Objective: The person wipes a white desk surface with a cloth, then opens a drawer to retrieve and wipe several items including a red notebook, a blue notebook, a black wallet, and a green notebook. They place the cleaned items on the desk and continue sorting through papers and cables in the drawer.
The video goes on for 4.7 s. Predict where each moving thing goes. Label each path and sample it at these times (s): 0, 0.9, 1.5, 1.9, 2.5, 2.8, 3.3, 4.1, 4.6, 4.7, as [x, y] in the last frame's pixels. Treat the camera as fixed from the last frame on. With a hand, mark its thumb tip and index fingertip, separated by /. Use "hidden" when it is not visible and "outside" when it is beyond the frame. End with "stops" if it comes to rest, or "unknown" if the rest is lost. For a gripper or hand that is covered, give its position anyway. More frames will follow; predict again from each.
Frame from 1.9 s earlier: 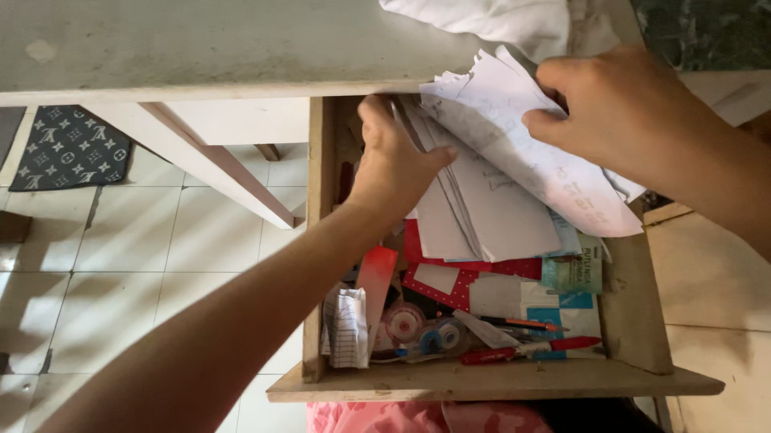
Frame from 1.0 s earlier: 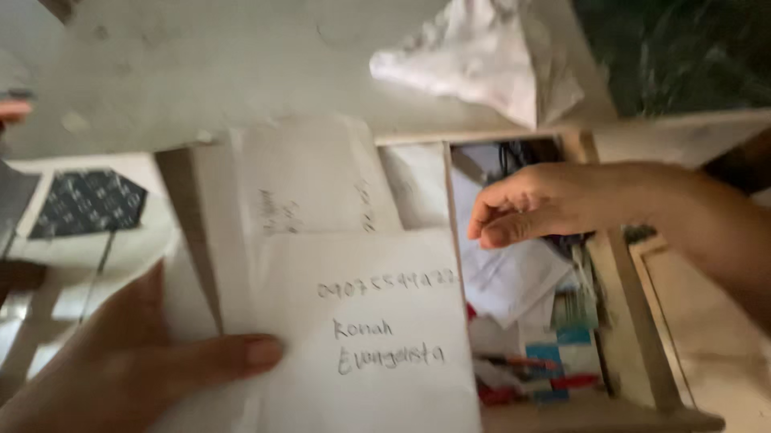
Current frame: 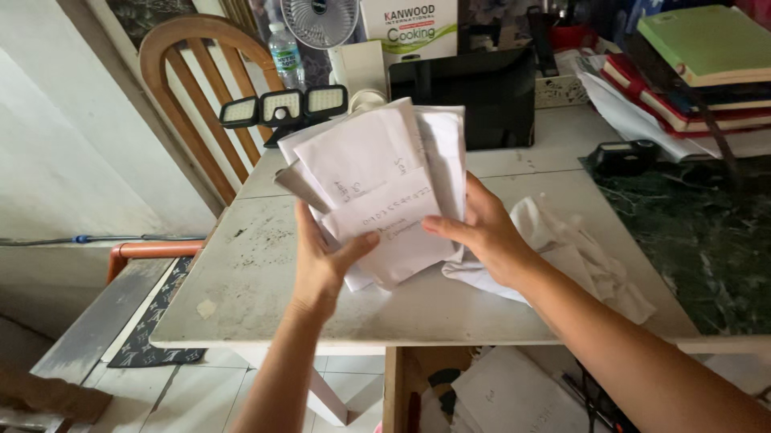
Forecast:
stack of white envelopes: [379, 186] [390, 184] [353, 206] [364, 215] [365, 213] [360, 221] [363, 230] [382, 235] stops
small folded handwritten note: [392, 229] [402, 229] [385, 243] [397, 255] [402, 264] [422, 253] [426, 260] [481, 178] [465, 193] [439, 164]
white cloth: [560, 259] [560, 259] [554, 285] [535, 353] stops
left hand: [378, 237]/[330, 182] [375, 244]/[362, 228] [366, 259]/[360, 244] [378, 268]/[372, 253] [368, 258]/[371, 250] stops
right hand: [427, 220]/[428, 175] [417, 245]/[419, 222] [515, 268]/[507, 235] [416, 249]/[437, 228] [435, 231]/[437, 227] [448, 222]/[458, 220] [436, 227]/[446, 223] [495, 144]/[511, 130] [466, 167]/[476, 156] [442, 181]/[445, 178]

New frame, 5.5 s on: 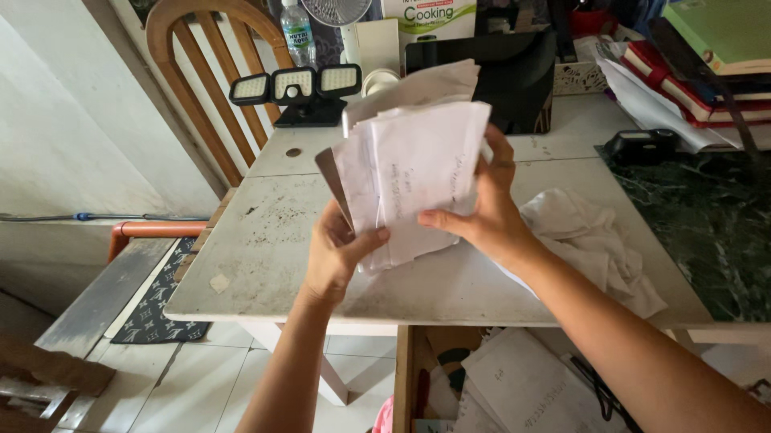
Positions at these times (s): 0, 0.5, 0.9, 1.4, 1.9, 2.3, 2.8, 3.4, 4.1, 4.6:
stack of white envelopes: [407, 174] [392, 167] [399, 162] [388, 175] [385, 140] [482, 124] [726, 106] [587, 116] outside outside
white cloth: [581, 247] [581, 247] [581, 247] [581, 247] [581, 247] [581, 247] [561, 247] [624, 186] [517, 217] [506, 206]
left hand: [383, 233]/[377, 198] [373, 230]/[378, 215] [396, 231]/[386, 211] [392, 233]/[382, 213] [390, 204]/[382, 181] [468, 181]/[458, 158] [563, 233]/[544, 194] [601, 186]/[589, 147] [471, 206]/[467, 193] [453, 217]/[454, 197]
right hand: [418, 216]/[447, 148] [426, 202]/[433, 167] [425, 207]/[436, 157] [427, 230]/[425, 192] [442, 202]/[436, 170] [525, 185]/[505, 158] [719, 167]/[717, 133] [589, 211]/[575, 189] outside outside

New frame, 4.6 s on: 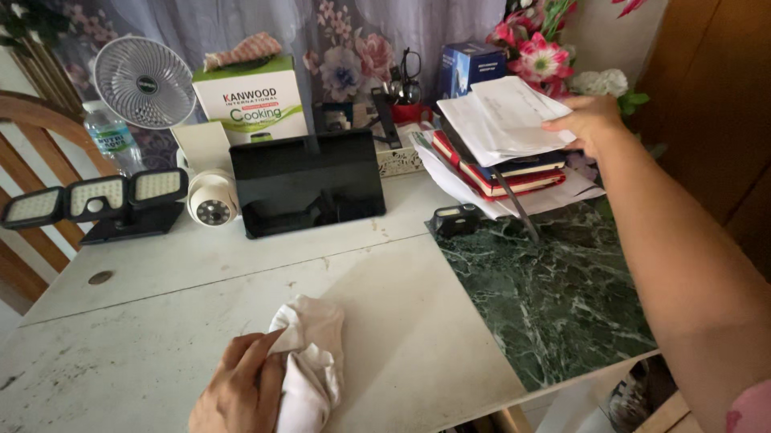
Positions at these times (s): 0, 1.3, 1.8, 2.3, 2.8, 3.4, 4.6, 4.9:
stack of white envelopes: [508, 120] hidden [519, 225] hidden hidden hidden hidden hidden
white cloth: [307, 358] [291, 401] outside outside outside stops
left hand: [275, 359]/[278, 332] [314, 392]/[299, 345] [325, 403]/[280, 340] outside/[278, 361] outside outside outside outside
right hand: [546, 129]/[554, 110] [509, 207]/[507, 201] outside outside outside outside outside outside

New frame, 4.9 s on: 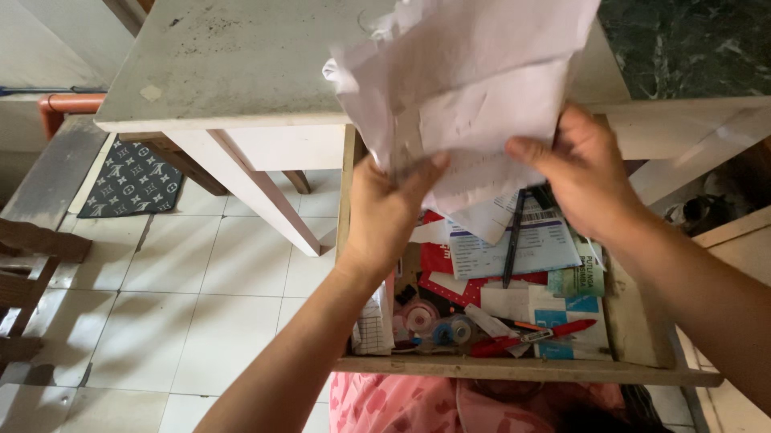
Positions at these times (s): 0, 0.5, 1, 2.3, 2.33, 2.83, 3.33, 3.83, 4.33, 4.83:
bundle of loose white papers: [464, 102] [485, 18] [539, 30] [513, 93] [520, 86] [524, 14] [540, 19] [558, 24] [581, 22] [490, 86]
white paper slip: [484, 219] [484, 219] [483, 176] hidden hidden hidden hidden hidden hidden hidden
printed calendar scraps: hidden [419, 180] [419, 180] [419, 180] [419, 180] [419, 180] [459, 163] [460, 172] [437, 129] [461, 135]
left hand: [445, 163]/[451, 151] [459, 26]/outside [471, 194]/[423, 160] [464, 204]/[422, 150] [462, 196]/[417, 140] [463, 64]/outside [448, 194]/[425, 151] [456, 183]/[442, 175] [399, 94]/[398, 89] [451, 8]/outside
right hand: [514, 141]/[509, 124] [502, 21]/outside outside [561, 122]/[549, 96] [565, 112]/[553, 84] [557, 10]/outside unknown

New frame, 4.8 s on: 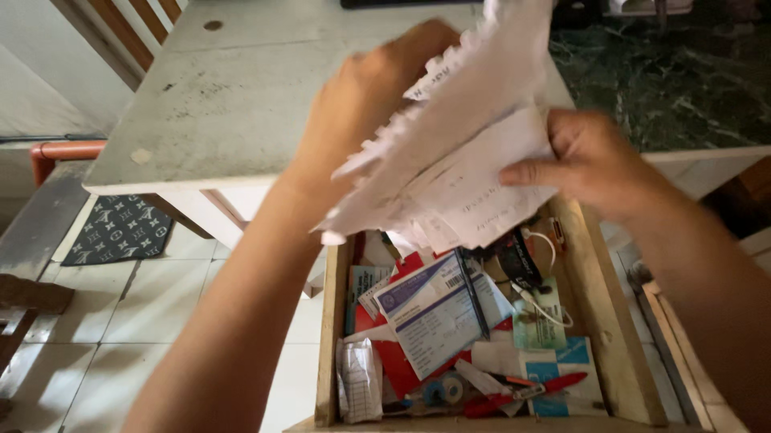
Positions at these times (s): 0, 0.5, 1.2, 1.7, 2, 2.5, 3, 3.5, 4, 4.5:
bundle of loose white papers: [464, 150] [524, 55] [511, 69] [515, 81] [547, 81] [561, 90] [489, 137] [531, 127] [556, 117] [628, 131]
blue and white printed form: [440, 313] [440, 313] [440, 313] [440, 313] [450, 305] [410, 266] [436, 237] [461, 210] [479, 194] [557, 196]
red Home Credit flyer: [398, 331] [398, 331] [398, 331] [398, 331] [398, 331] [398, 331] [398, 331] [435, 320] [439, 305] [457, 238]
left hand: [421, 84]/[439, 24] [489, 51]/[444, 9] [461, 76]/[433, 42] [462, 116]/[415, 62] [445, 295]/[416, 256] [397, 238]/[387, 238] [425, 196]/[439, 170] [431, 288]/[406, 251] [431, 244]/[417, 238] [406, 170]/[400, 176]
right hand: [511, 170]/[512, 156] [548, 73]/[592, 6] [514, 107]/[523, 84] [537, 89]/[547, 62] [569, 64]/[585, 36] [612, 81]/[597, 45] [523, 156]/[516, 124] [562, 133]/[551, 112] [592, 123]/[570, 100] [657, 119]/[614, 113]

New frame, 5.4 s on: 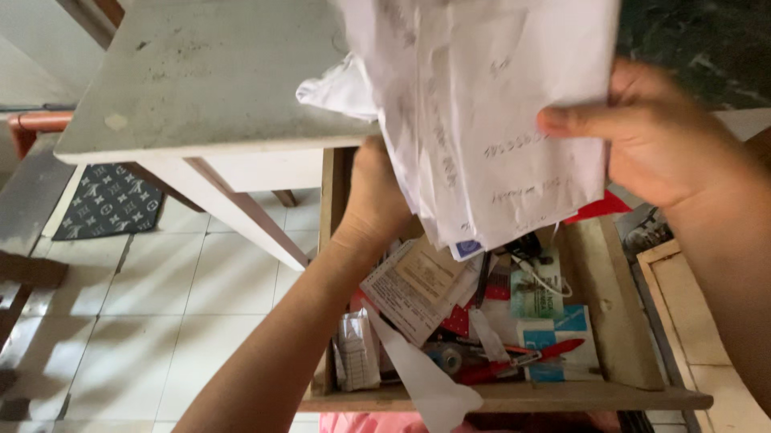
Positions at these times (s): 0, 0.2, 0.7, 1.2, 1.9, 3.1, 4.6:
bundle of loose white papers: [488, 120] [497, 126] [437, 150] [450, 125] [467, 130] [529, 123] [699, 44]
blue and white printed form: [467, 248] hidden hidden hidden hidden hidden [537, 290]
beige and white receipts: [419, 286] [419, 286] [419, 286] [419, 286] [419, 286] [436, 307] [400, 259]
left hand: [449, 168]/[429, 135] [431, 137]/[417, 111] [374, 117]/[373, 84] [392, 170]/[394, 112] [425, 151]/[368, 67] [435, 289]/[392, 224] [385, 170]/[375, 151]
right hand: [549, 120]/[532, 94] [554, 121]/[538, 97] [514, 195]/[499, 176] [520, 166]/[510, 149] [507, 167]/[496, 142] [533, 155]/[535, 105] [695, 128]/[635, 75]

